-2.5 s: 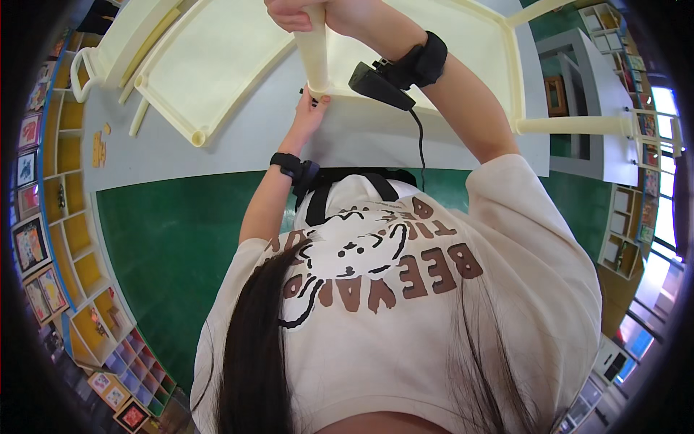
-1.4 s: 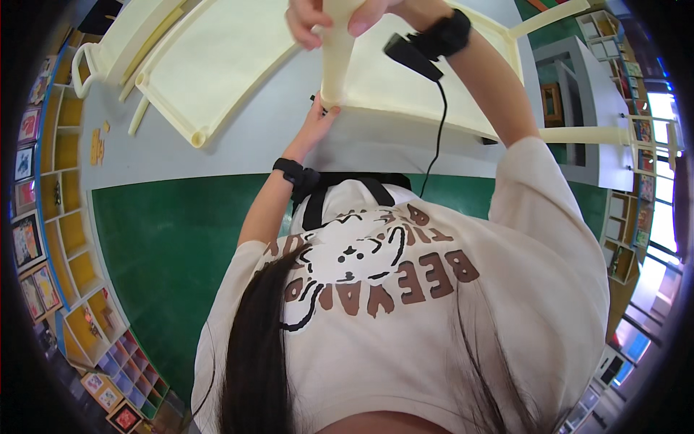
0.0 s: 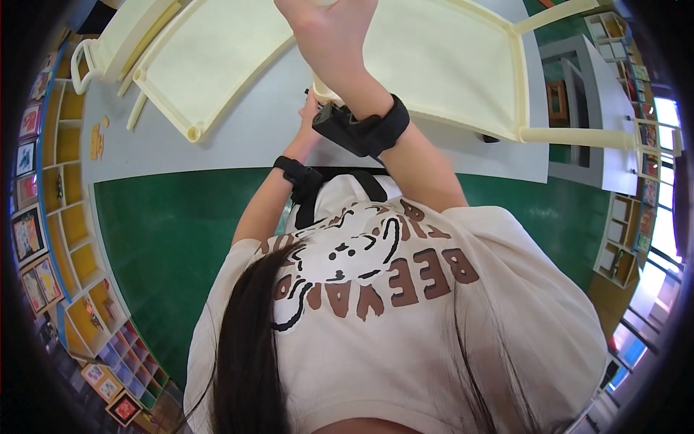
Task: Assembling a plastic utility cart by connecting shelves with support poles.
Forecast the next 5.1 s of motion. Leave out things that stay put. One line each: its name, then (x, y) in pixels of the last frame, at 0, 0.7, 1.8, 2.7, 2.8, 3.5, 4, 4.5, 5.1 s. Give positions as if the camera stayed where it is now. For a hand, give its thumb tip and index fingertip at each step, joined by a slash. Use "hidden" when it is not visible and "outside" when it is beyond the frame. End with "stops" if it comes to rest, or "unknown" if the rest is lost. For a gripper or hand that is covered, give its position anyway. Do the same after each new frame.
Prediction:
cream cart base with wheels: (434, 65) (432, 70) (441, 52) (433, 52) (433, 52) (443, 56) (445, 54) (452, 52) (446, 53)
cream plastic shelf tray: (208, 56) (208, 56) (208, 56) (208, 56) (232, 12) outside outside outside outside
cream support pole: (323, 81) (356, 40) (351, 40) (340, 36) stops
left hand: (339, 101)/(322, 82) (352, 113)/(341, 93) (351, 110)/(340, 96) (190, 119)/(180, 129) (195, 122)/(184, 130) (180, 118)/(184, 116) (169, 103)/(171, 101) (153, 87)/(159, 78) (107, 94)/(111, 84)
right hand: outside (339, 52)/(352, 38) (315, 30)/(312, 20) (508, 136)/(504, 135) (502, 141)/(500, 139) (440, 119)/(441, 83) (448, 112)/(449, 80) (448, 115)/(450, 82) (447, 118)/(451, 83)

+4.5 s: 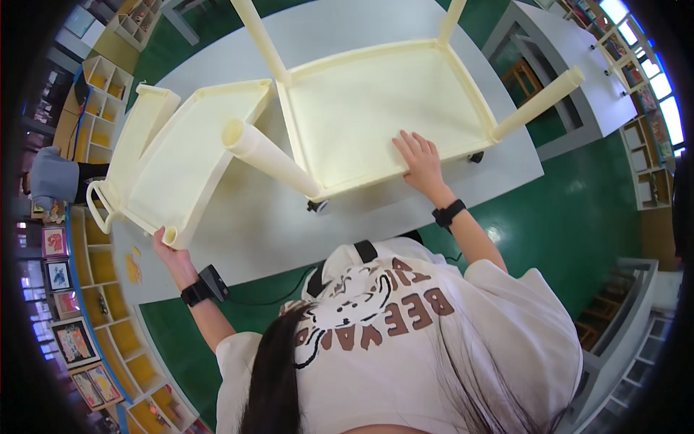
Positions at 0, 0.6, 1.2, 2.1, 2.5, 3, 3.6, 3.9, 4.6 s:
cream cart base with wheels: (385, 112) (382, 114) (384, 129) stops
cream plastic shelf tray: (190, 157) (143, 141) (66, 118) (148, 126) (158, 106) (246, 53) (320, 28) outside (435, 35)
cream support pole: (158, 248) (158, 248) (158, 248) (158, 248) (158, 248) (158, 248) (218, 241) (214, 229) (211, 157)
cream support pole: hidden (159, 213) (159, 213) (159, 213) (159, 213) (159, 213) (182, 237) (183, 220) (196, 145)
left hand: (160, 228)/(163, 219) (124, 241)/(125, 231) (111, 258)/(91, 271) (114, 223)/(100, 212) (104, 217)/(114, 184) (238, 272)/(203, 237) (224, 256)/(211, 224) (219, 239)/(213, 217) (215, 166)/(215, 148)
right hand: (410, 169)/(396, 140) (410, 173)/(396, 141) (378, 117)/(374, 56) (200, 9)/(195, 8) outside unknown

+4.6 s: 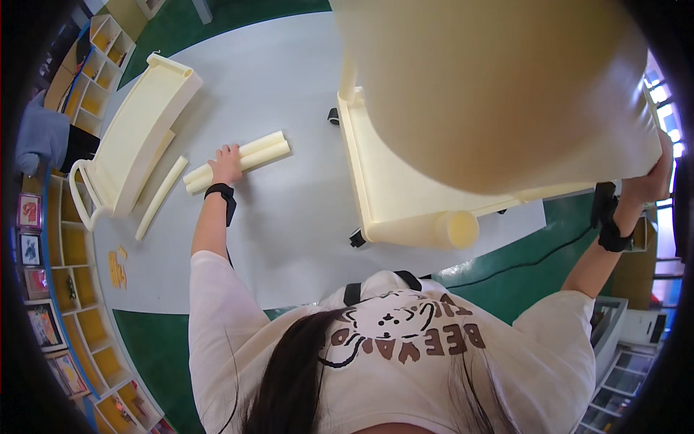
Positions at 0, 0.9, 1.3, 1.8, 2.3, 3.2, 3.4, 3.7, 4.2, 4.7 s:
cream plastic shelf tray: (499, 92) (518, 69) (593, 59) (532, 87) (520, 87) (540, 118) (537, 129) (535, 134) (524, 131) (536, 124)
cream support pole: (243, 165) (241, 136) (247, 150) stops
cream support pole: (239, 153) (234, 126) (242, 143) stops
left hand: (234, 169)/(237, 149) (235, 151)/(232, 128) (239, 164)/(234, 145) (265, 173)/(258, 155) (366, 229)/(333, 162) (456, 209)/(384, 136) (453, 207)/(432, 155) (444, 209)/(447, 165) (414, 205)/(350, 149) (405, 191)/(351, 142)
right hand: (633, 126)/(650, 119) (637, 128)/(653, 124) (644, 137)/(660, 140) (624, 174)/(632, 179) (606, 168)/(613, 174) (594, 161)/(598, 164) (592, 165)/(595, 166) (592, 162)/(596, 163) (594, 162)/(627, 169) (599, 162)/(601, 154)

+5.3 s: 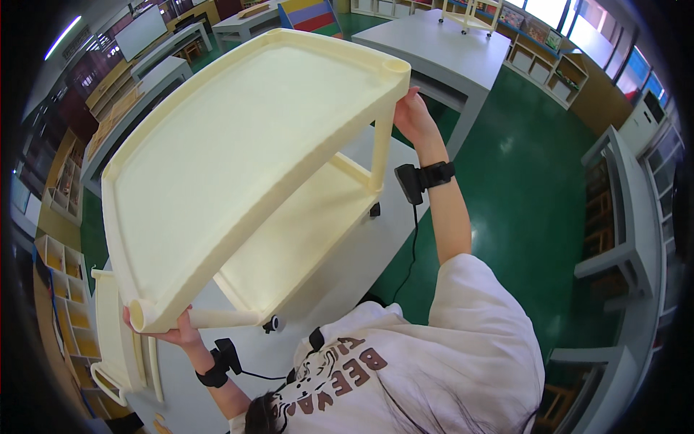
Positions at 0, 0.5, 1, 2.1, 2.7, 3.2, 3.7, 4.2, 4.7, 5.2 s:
cream cart base with wheels: (298, 233) (298, 233) (298, 233) (298, 233) (298, 233) (236, 253) (191, 288) (196, 280) (191, 279) (235, 253)
cream plastic shelf tray: (239, 157) (238, 158) (239, 163) (203, 178) (179, 201) (170, 206) (169, 205) (172, 200) (163, 203) (220, 148)
cream support pole: (145, 316) (145, 316) (145, 316) (145, 316) (145, 316) (145, 316) (178, 347) (167, 339) (137, 336) (137, 336)
left hand: (174, 304)/(123, 307) (174, 304)/(122, 305) (178, 305)/(124, 304) (190, 297)/(135, 294) (245, 294)/(182, 268) (211, 314)/(199, 305) (220, 318)/(209, 313) (218, 313)/(201, 302) (211, 260)/(195, 252) (194, 206)/(191, 199)
right hand: (416, 83)/(384, 77) (406, 83)/(384, 84) (411, 83)/(390, 80) (360, 122)/(354, 84) (220, 283)/(181, 276) (212, 286)/(203, 261) (229, 288)/(210, 257) (235, 264)/(226, 226) (229, 267)/(211, 247) (253, 267)/(240, 255)

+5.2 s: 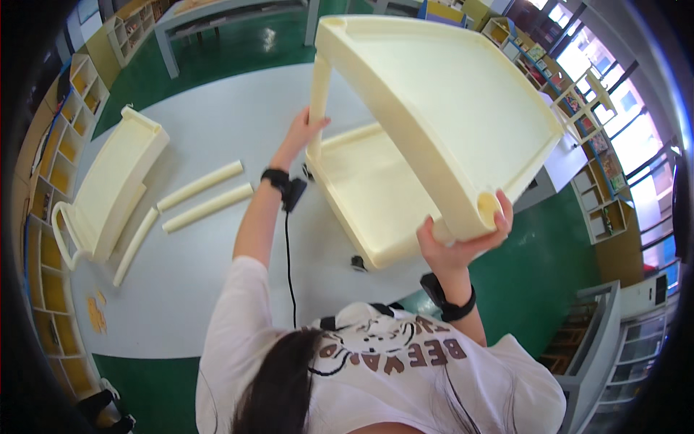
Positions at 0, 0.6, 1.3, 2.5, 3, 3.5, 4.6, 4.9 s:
cream cart base with wheels: (369, 190) (380, 200) (377, 221) (337, 174) (372, 195) (385, 190) (381, 231) (381, 231)
cream plastic shelf tray: (450, 109) (431, 102) (418, 111) (432, 127) (452, 130) (438, 108) (450, 122) (453, 124)
left hand: (328, 120)/(324, 111) (330, 196)/(325, 172) (380, 218)/(373, 175) (403, 219)/(391, 192) (364, 226)/(362, 202) (276, 150)/(240, 132) (337, 155)/(293, 113) (336, 157)/(296, 114)
right hand: (436, 217)/(501, 209) (505, 205)/(560, 194) (510, 165)/(547, 138) (426, 189)/(426, 188) (484, 242)/(492, 221) (571, 214)/(557, 223) (386, 153)/(373, 117) (389, 150)/(377, 121)

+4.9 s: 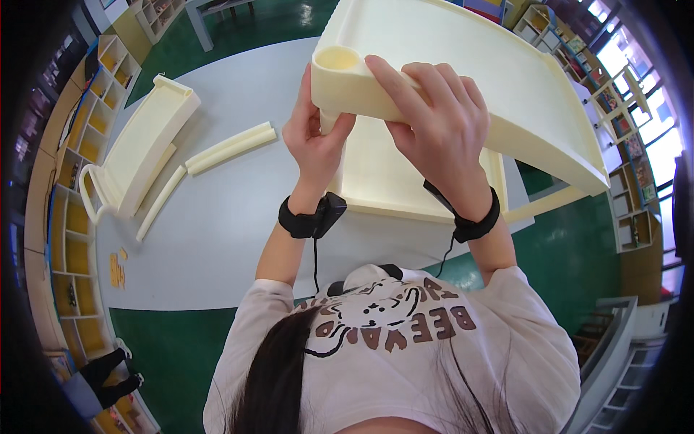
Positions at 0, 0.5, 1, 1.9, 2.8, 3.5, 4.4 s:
left hand: (351, 107)/(312, 65) (354, 117)/(319, 70) (341, 111)/(314, 67) (339, 118)/(349, 95) (347, 120)/(344, 107) (347, 106)/(340, 97) (297, 107)/(341, 95)
right hand: (400, 97)/(381, 62) (407, 102)/(385, 68) (404, 106)/(387, 70) (406, 112)/(391, 72) (401, 105)/(386, 68) (394, 102)/(384, 67) (396, 101)/(387, 67)

